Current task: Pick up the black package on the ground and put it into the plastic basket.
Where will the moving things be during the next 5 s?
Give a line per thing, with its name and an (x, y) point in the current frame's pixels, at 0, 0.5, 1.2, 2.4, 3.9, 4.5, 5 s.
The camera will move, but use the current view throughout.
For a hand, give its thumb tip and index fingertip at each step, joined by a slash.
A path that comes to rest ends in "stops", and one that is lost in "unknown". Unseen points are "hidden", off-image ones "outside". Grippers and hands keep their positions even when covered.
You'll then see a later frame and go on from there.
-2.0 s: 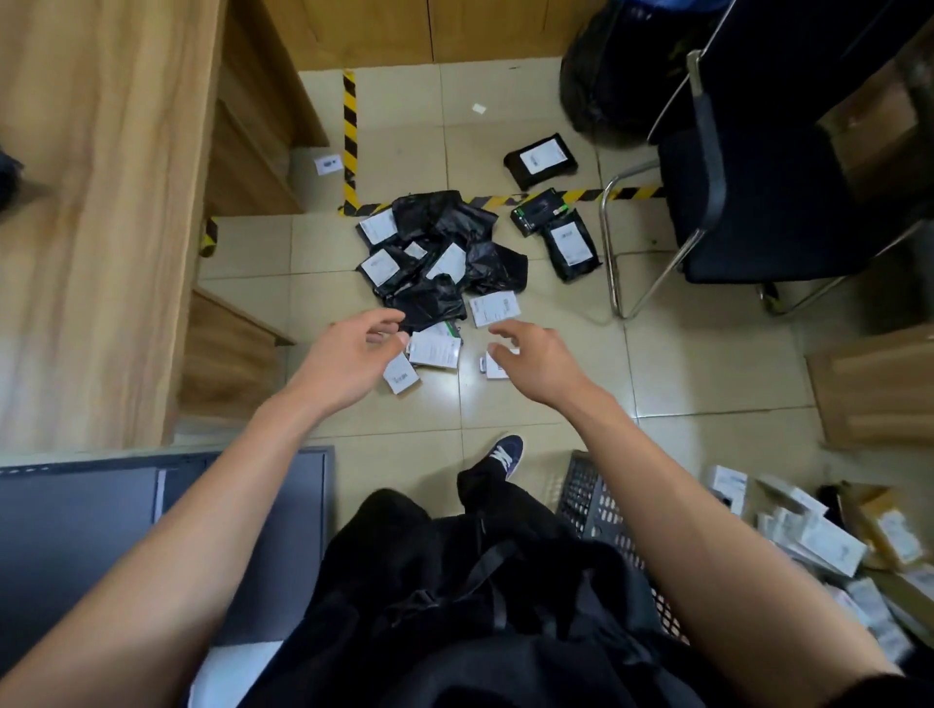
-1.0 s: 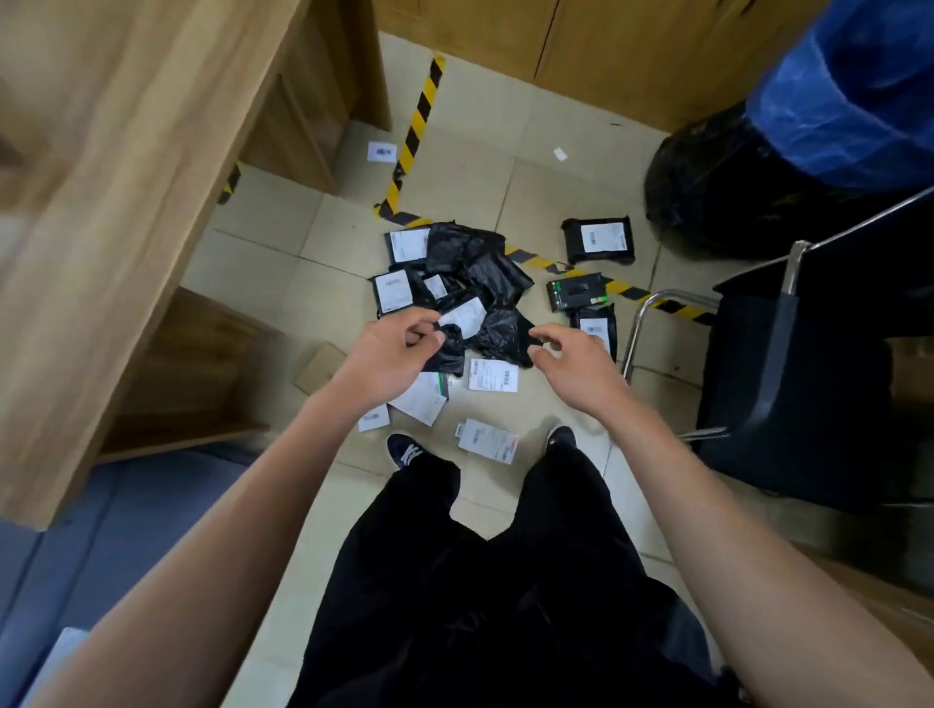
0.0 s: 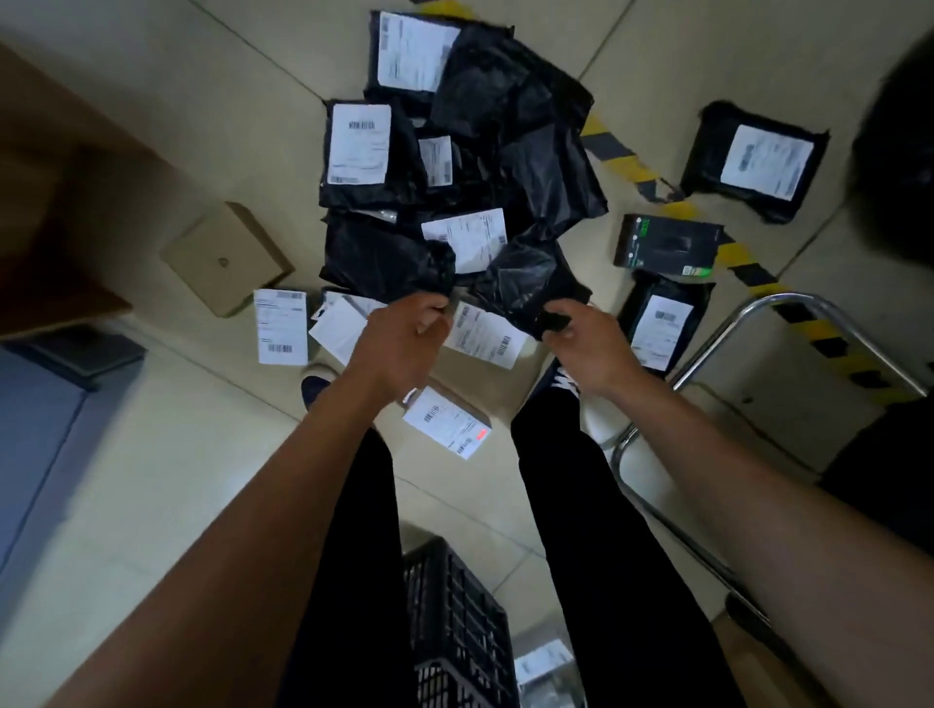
black package with white label: (528, 285) (528, 285) (525, 296) (483, 279) (381, 274) (367, 272) (295, 251)
black package with white label: (467, 238) (467, 238) (467, 238) (467, 238) (475, 235) (490, 240) (504, 226)
left hand: (446, 318)/(448, 303) (415, 324)/(418, 315) (443, 340)/(444, 328) (409, 307)/(420, 320) (364, 331)/(361, 314) (350, 330)/(346, 312) (260, 355)/(258, 323)
right hand: (549, 336)/(547, 313) (491, 282)/(480, 253) (533, 299)/(523, 291) (583, 282)/(559, 269) (469, 261)/(474, 268) (495, 251)/(498, 245) (559, 225)/(550, 215)

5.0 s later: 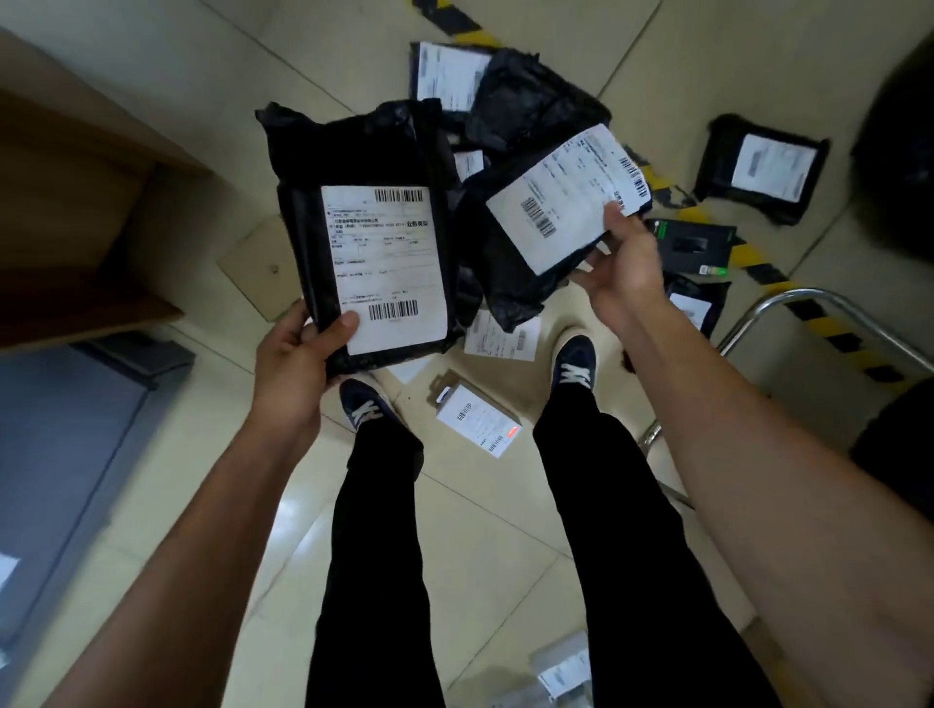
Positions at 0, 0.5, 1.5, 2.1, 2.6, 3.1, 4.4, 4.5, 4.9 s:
black package with white label: (371, 241) outside hidden hidden hidden hidden outside outside outside
black package with white label: (552, 216) (544, 83) hidden hidden hidden hidden outside outside outside
left hand: (354, 321)/(349, 296) (3, 493)/(4, 404) unknown
right hand: (603, 211)/(593, 206) outside unknown

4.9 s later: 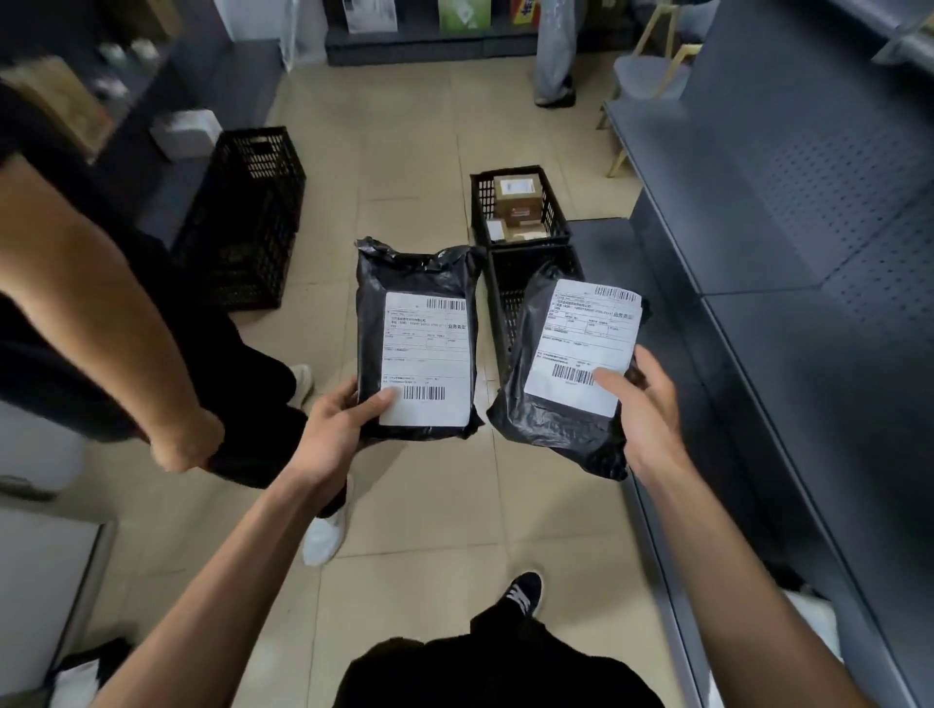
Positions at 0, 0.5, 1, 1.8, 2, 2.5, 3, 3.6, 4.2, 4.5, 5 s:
black package with white label: (419, 342) (429, 201) (425, 97) (546, 18) (558, 21) (574, 60) (568, 100) (565, 169) (553, 239) (547, 256) (544, 276)
black package with white label: (572, 368) (549, 268) (535, 199) (603, 120) (610, 123) (596, 166) (578, 192) (563, 247) (547, 296) (546, 313) (537, 329)
left hand: (392, 394)/(398, 374) (406, 283)/(409, 270) (410, 182)/(416, 177) (513, 87)/(520, 89) (527, 88)/(536, 90) (544, 121)/(552, 125) (542, 152)/(545, 157) (540, 208)/(542, 214) (529, 265)/(531, 267) (525, 278)/(529, 278) (526, 290)/(528, 289)
right hand: (595, 377)/(601, 344) (570, 269)/(571, 245) (546, 195)/(562, 182) (605, 117)/(629, 110) (608, 123)/(632, 117) (586, 171)/(609, 170) (564, 196)/(584, 200) (549, 253)/(566, 253) (541, 301)/(556, 301) (541, 316)/(555, 321) (532, 333)/(543, 338)

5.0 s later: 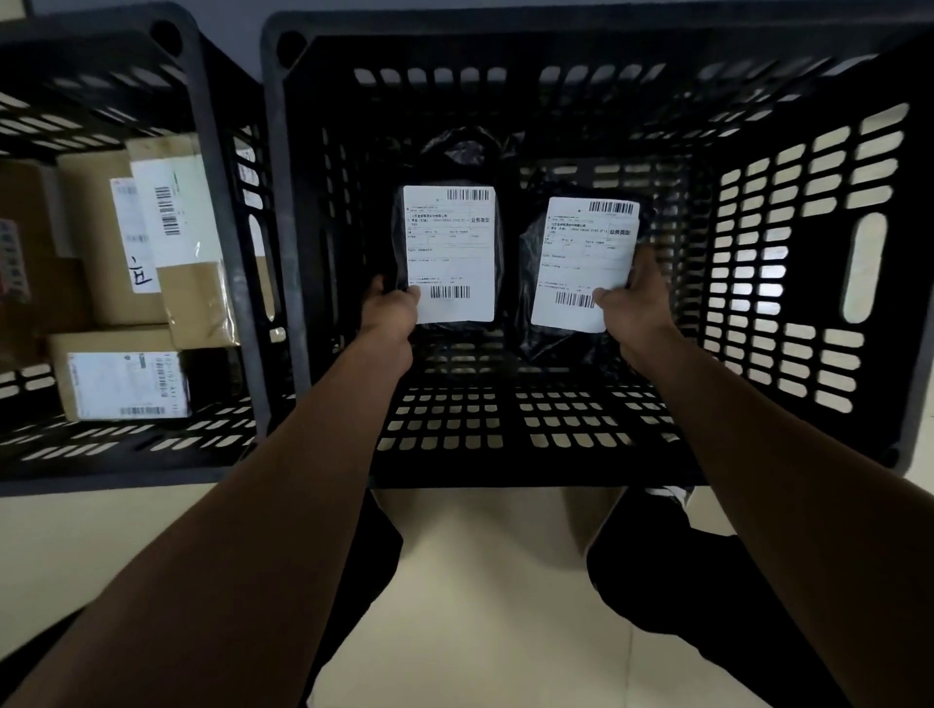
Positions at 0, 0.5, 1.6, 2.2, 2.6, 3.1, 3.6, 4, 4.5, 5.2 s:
black package with white label: (579, 274) (559, 253) (535, 252) (535, 252) (535, 252) (535, 252) (535, 252) hidden hidden hidden
left hand: (414, 286)/(391, 272) (419, 292)/(389, 245) (444, 310)/(440, 269) unknown
right hand: (603, 297)/(611, 259) (568, 266)/(600, 220) (549, 296)/(560, 258) unknown

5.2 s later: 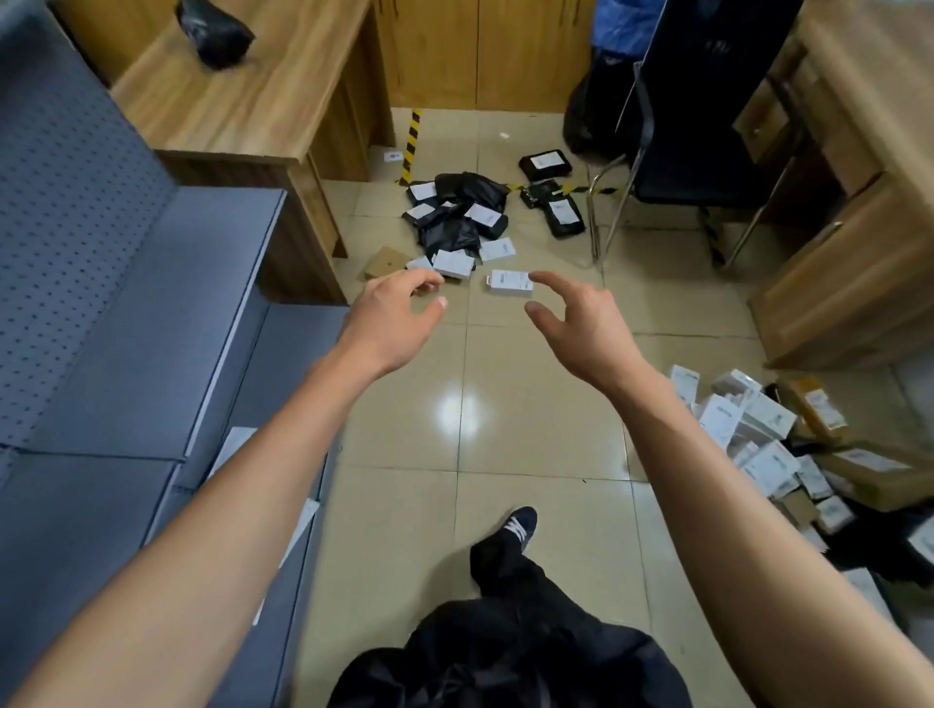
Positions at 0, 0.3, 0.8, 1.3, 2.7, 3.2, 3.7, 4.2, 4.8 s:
wide black package with white label: (486, 190) (486, 190) (486, 190) (486, 190) (486, 190) (486, 190) (486, 190) (486, 190) (474, 174)
left hand: (441, 299)/(441, 284) (482, 211)/(482, 201) (516, 122)/(516, 116) (544, 53)/(545, 52) (451, 39)/(448, 44) (464, 117)/(462, 122) (460, 179)/(459, 182) (472, 189)/(472, 192) (470, 182)/(470, 184)
right hand: (532, 307)/(535, 280) (566, 215)/(565, 196) (578, 130)/(579, 117) (595, 70)/(596, 64) (486, 45)/(480, 50) (488, 119)/(484, 125) (490, 173)/(487, 176) (490, 187)/(493, 184) (487, 178)/(488, 177)

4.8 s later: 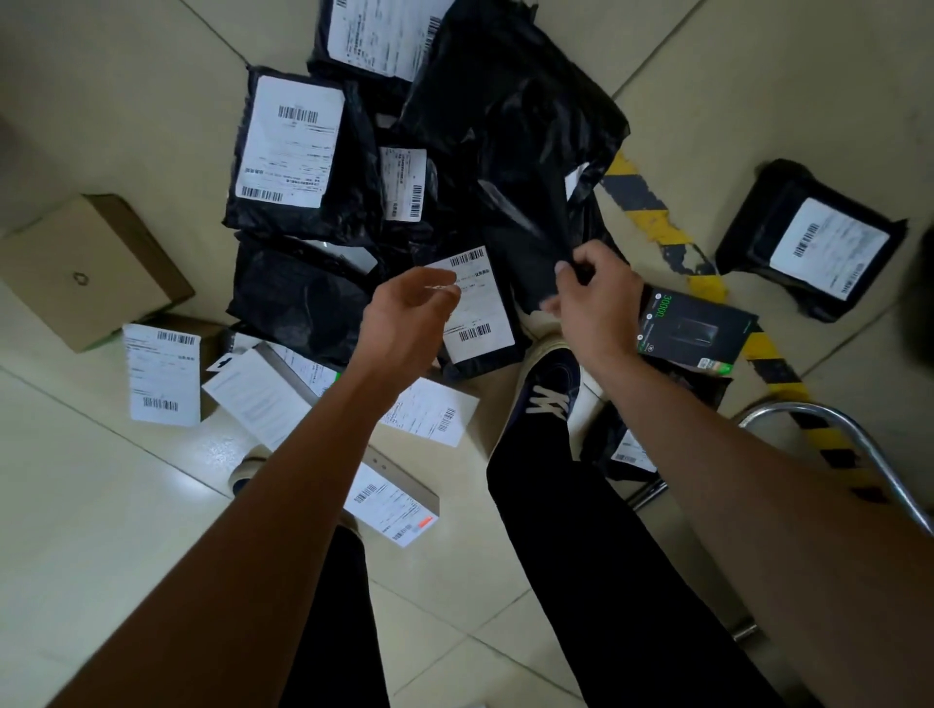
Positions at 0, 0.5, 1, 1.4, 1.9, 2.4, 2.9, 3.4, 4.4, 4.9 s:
wide black package with white label: (543, 201) (435, 257) (362, 355) (302, 367) (212, 373) (170, 372) (71, 421) outside outside outside
small black package with white label: (301, 150) (301, 150) (301, 150) (301, 150) (301, 150) (303, 159) (300, 218) (250, 367) (3, 671) (15, 679)
left hand: (451, 288)/(457, 279) (270, 324)/(331, 320) (200, 350)/(245, 348) (233, 412)/(232, 381) (159, 415)/(151, 393) (115, 419)/(110, 396) outside outside outside outside
right hand: (563, 264)/(561, 274) (532, 305)/(521, 291) (459, 335)/(429, 320) (390, 329)/(349, 306) (308, 229)/(326, 253) (317, 221)/(333, 223) (347, 267)/(341, 269) (239, 299)/(232, 298) outside outside

